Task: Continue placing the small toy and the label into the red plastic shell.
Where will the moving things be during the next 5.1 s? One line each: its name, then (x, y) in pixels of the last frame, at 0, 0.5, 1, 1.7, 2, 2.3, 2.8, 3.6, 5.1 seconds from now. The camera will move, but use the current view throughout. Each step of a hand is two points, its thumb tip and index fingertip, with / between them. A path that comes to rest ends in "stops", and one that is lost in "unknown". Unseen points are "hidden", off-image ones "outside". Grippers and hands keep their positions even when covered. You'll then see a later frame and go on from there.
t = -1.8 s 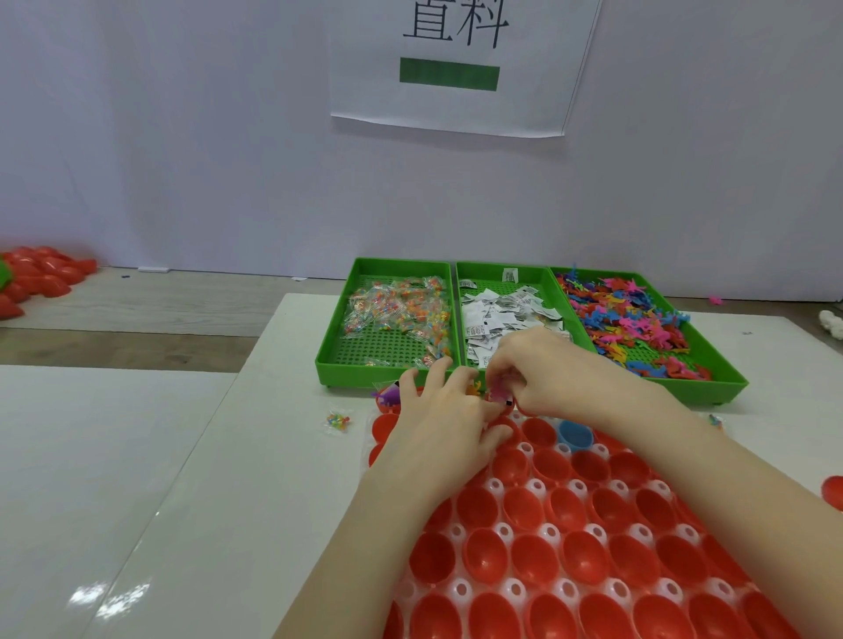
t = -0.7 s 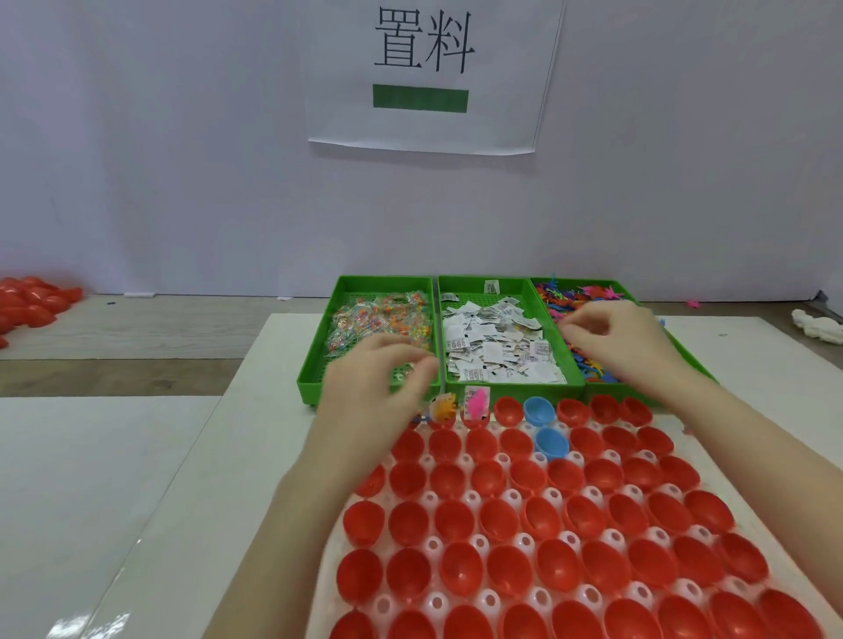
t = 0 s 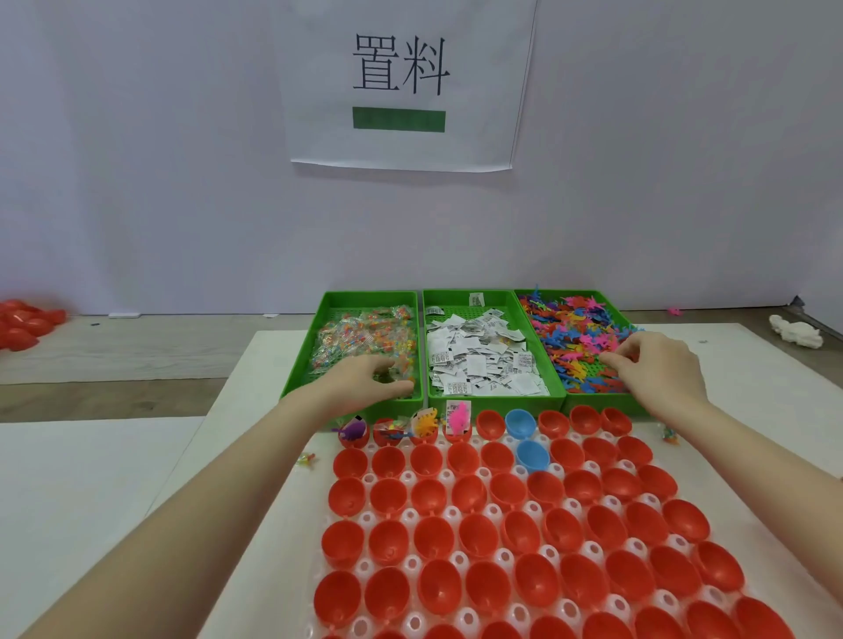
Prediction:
small clear bead packet: hidden (383, 361) (409, 366) (429, 363) (438, 365) (434, 352) hidden hidden hidden
white paper label: hidden hidden hidden (525, 358) (502, 318) (452, 341) (436, 351) (452, 358) hidden
small red toy: (610, 356) (588, 347) hidden hidden hidden hidden hidden (451, 347) hidden
left hand: (414, 385)/(396, 357) (388, 358)/(381, 355) (403, 349)/(408, 336) (425, 362)/(430, 347) (438, 357)/(426, 335) (439, 347)/(441, 335) (433, 344)/(427, 339) (443, 340)/(458, 328) (509, 430)/(480, 392)
right hand: (600, 349)/(612, 365) (598, 340)/(584, 337) (510, 348)/(538, 372) (527, 348)/(560, 374) (487, 325)/(503, 342) (433, 358)/(460, 374) (481, 280)/(459, 332) (433, 311)/(447, 281) (501, 414)/(484, 410)

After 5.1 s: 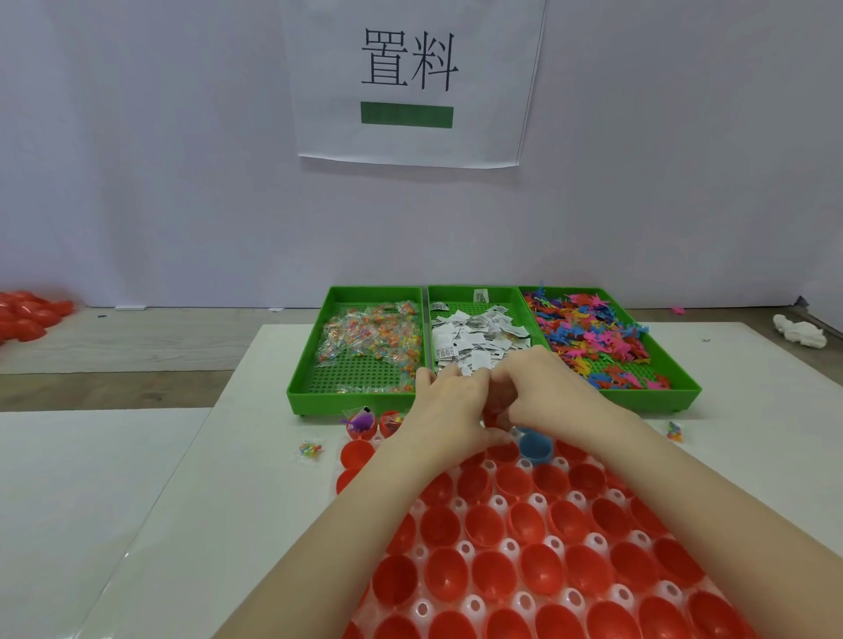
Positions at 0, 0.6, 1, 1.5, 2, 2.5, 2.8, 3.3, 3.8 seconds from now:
small clear bead packet: hidden hidden hidden (363, 338) (372, 334) (401, 341) (411, 352) (429, 357) (458, 344)
white paper label: hidden hidden hidden hidden hidden hidden (536, 348) (519, 319) (477, 335)
small red toy: hidden hidden (605, 373) (591, 330) hidden hidden hidden hidden (521, 331)
left hand: (513, 425)/(485, 387) (393, 342)/(379, 333) (424, 382)/(414, 370) (385, 341)/(367, 326) (379, 323)/(353, 306) (411, 348)/(405, 322) (426, 355)/(417, 349) (443, 367)/(435, 358) (460, 343)/(467, 339)
right hand: (506, 408)/(490, 404) (595, 379)/(620, 368) (591, 374)/(601, 374) (581, 324)/(576, 328) (510, 379)/(522, 374) (531, 381)/(543, 377) (520, 350)/(532, 363) (494, 331)/(522, 339) (452, 370)/(473, 358)

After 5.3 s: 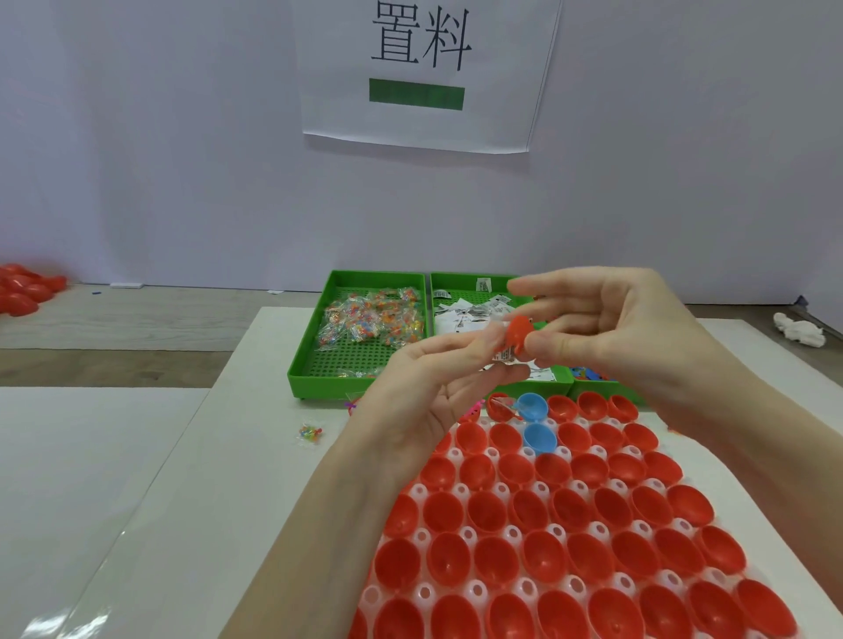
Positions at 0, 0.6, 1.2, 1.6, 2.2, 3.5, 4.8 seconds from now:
small clear bead packet: (507, 353) (543, 370) hidden hidden (531, 406) stops
white paper label: (504, 350) (540, 369) hidden hidden (528, 403) stops
small red toy: (519, 333) (557, 366) (531, 401) (534, 405) stops
small clear bead packet: hidden hidden hidden hidden hidden (352, 357) (406, 337)
white paper label: hidden hidden hidden hidden hidden (523, 358) (516, 318)
left hand: (503, 335)/(528, 336) (530, 392)/(506, 346) (519, 395)/(522, 390) (522, 397)/(519, 389) (417, 354)/(405, 330) (361, 357)/(349, 371) (413, 337)/(409, 324)
right hand: (509, 345)/(497, 278) (549, 371)/(543, 368) (538, 401)/(522, 398) (534, 421)/(522, 388) (589, 373)/(600, 365) (514, 361)/(522, 350) (520, 310)/(523, 317)

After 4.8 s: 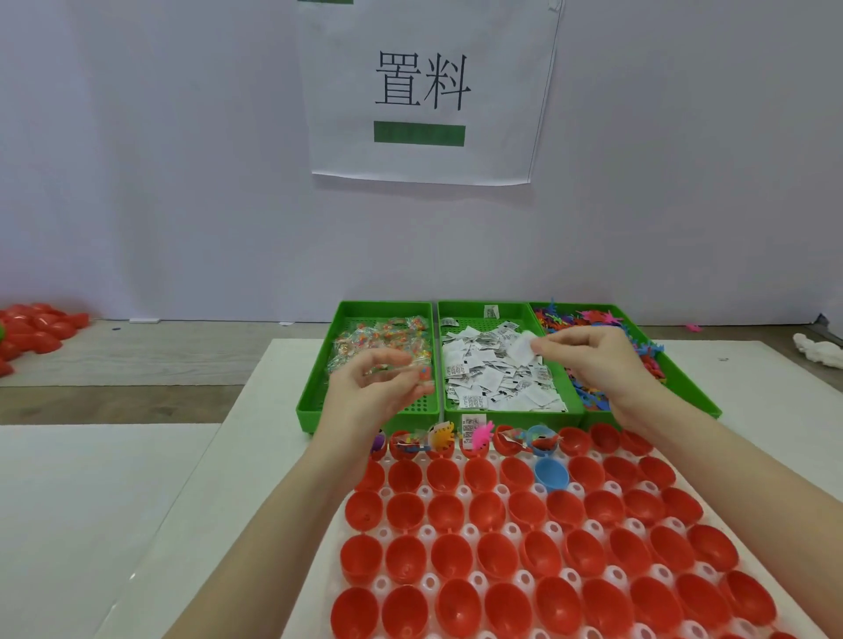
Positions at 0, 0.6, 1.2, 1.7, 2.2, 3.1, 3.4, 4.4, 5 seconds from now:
small clear bead packet: (411, 372) (494, 390) (530, 416) (546, 420) hidden hidden hidden (574, 440) (574, 440)
white paper label: (522, 349) (501, 388) (535, 416) (550, 421) (583, 398) hidden hidden (573, 435) (573, 435)
small blue toy: hidden (585, 393) (540, 399) (549, 406) (587, 389) (572, 438) (576, 441) stops
small clear bead packet: hidden hidden hidden hidden hidden hidden hidden (378, 395) (347, 359)
small pink toy: hidden hidden hidden hidden hidden hidden hidden (633, 396) (645, 364)
left hand: (418, 372)/(414, 359) (507, 384)/(505, 369) (549, 410)/(544, 382) (549, 415)/(557, 390) (585, 394)/(561, 351) (574, 436)/(560, 394) (576, 432)/(566, 392) (392, 387)/(380, 368) (331, 334)/(353, 340)
right hand: (525, 341)/(528, 348) (507, 372)/(497, 373) (557, 383)/(537, 312) (548, 388)/(546, 332) (583, 395)/(580, 387) (584, 429)/(568, 431) (566, 457)/(562, 434) (620, 394)/(626, 386) (658, 330)/(640, 362)

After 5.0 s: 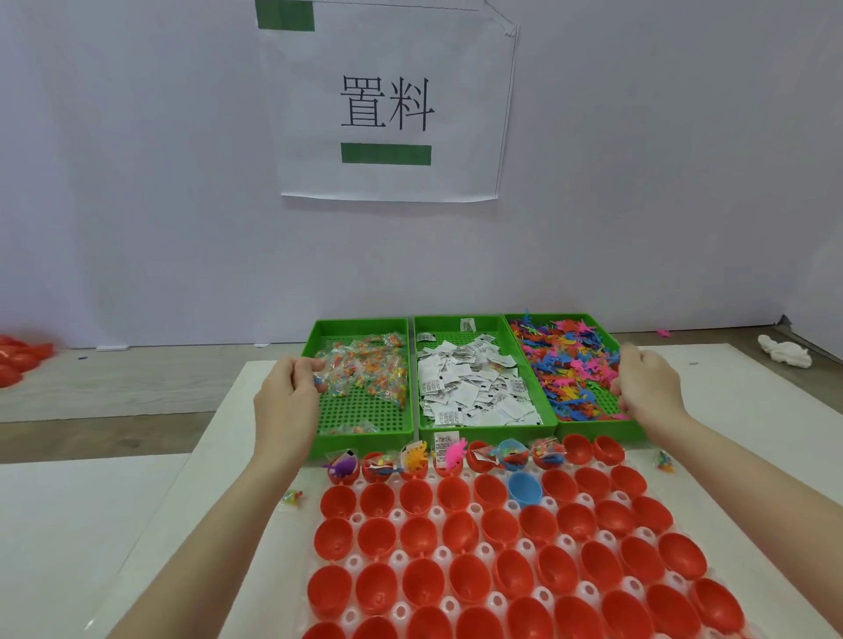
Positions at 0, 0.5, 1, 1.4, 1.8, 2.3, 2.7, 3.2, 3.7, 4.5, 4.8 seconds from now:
small clear bead packet: (317, 381) (341, 393) (369, 402) (399, 407) (404, 408) (453, 389) hidden hidden hidden hidden hidden
white paper label: hidden hidden (498, 406) (499, 393) (501, 375) (473, 393) (470, 380) (498, 396) (531, 396) hidden hidden
small pink toy: (615, 373) (585, 373) (553, 372) (528, 372) (536, 358) (515, 369) (517, 372) (520, 377) (539, 392) (573, 433) (581, 442)
left hand: (301, 356)/(324, 361) (328, 379)/(345, 377) (365, 384)/(369, 373) (399, 389)/(396, 383) (403, 389)/(405, 385) (451, 378)/(471, 367) (481, 391)/(492, 366) (510, 415)/(521, 393) (557, 403)/(564, 363) (598, 448)/(551, 432) (599, 449)/(553, 445)
right hand: (625, 339)/(610, 370) (484, 379)/(500, 385) (492, 397)/(495, 401) (486, 387)/(494, 390) (479, 364)/(501, 372) (452, 358)/(451, 373) (472, 338)/(458, 362) (519, 345)/(494, 292) (528, 369)/(504, 340) (569, 440)/(562, 429) (588, 433)/(553, 418)

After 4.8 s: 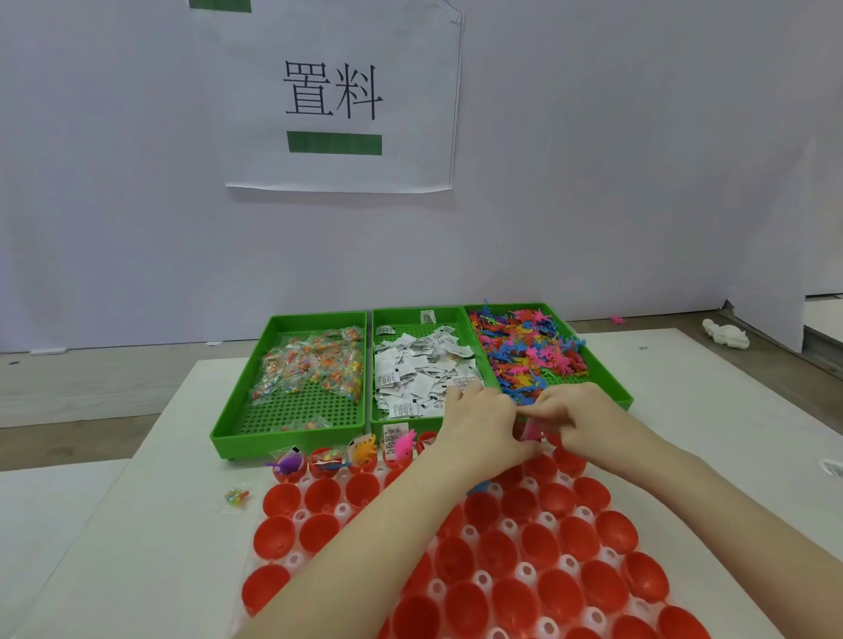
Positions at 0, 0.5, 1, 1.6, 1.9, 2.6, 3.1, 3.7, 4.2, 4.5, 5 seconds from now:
small clear bead packet: hidden hidden hidden (351, 395) (346, 390) (317, 385) (322, 384) (340, 393) (423, 419) (444, 427) (496, 441)
white paper label: hidden hidden hidden hidden hidden hidden (469, 402) (450, 347) (433, 419) (450, 426) (500, 433)
small red toy: hidden hidden hidden (534, 382) (554, 362) hidden hidden hidden (489, 404) (496, 419) (510, 450)
left hand: (546, 434)/(503, 432) (547, 431)/(506, 425) (360, 347)/(354, 349) (361, 410)/(361, 377) (352, 390)/(344, 401) (309, 378)/(323, 370) (318, 375)/(330, 365) (340, 388)/(350, 380) (428, 399)/(454, 417) (441, 406)/(456, 432) (498, 428)/(530, 420)
right hand: (537, 419)/(504, 405) (517, 411)/(505, 394) (575, 382)/(579, 372) (518, 400)/(525, 384) (552, 355)/(551, 360) (460, 370)/(482, 377) (460, 407)/(484, 401) (445, 334)/(448, 346) (423, 412)/(439, 430) (472, 394)/(437, 366) (476, 492)/(469, 370)

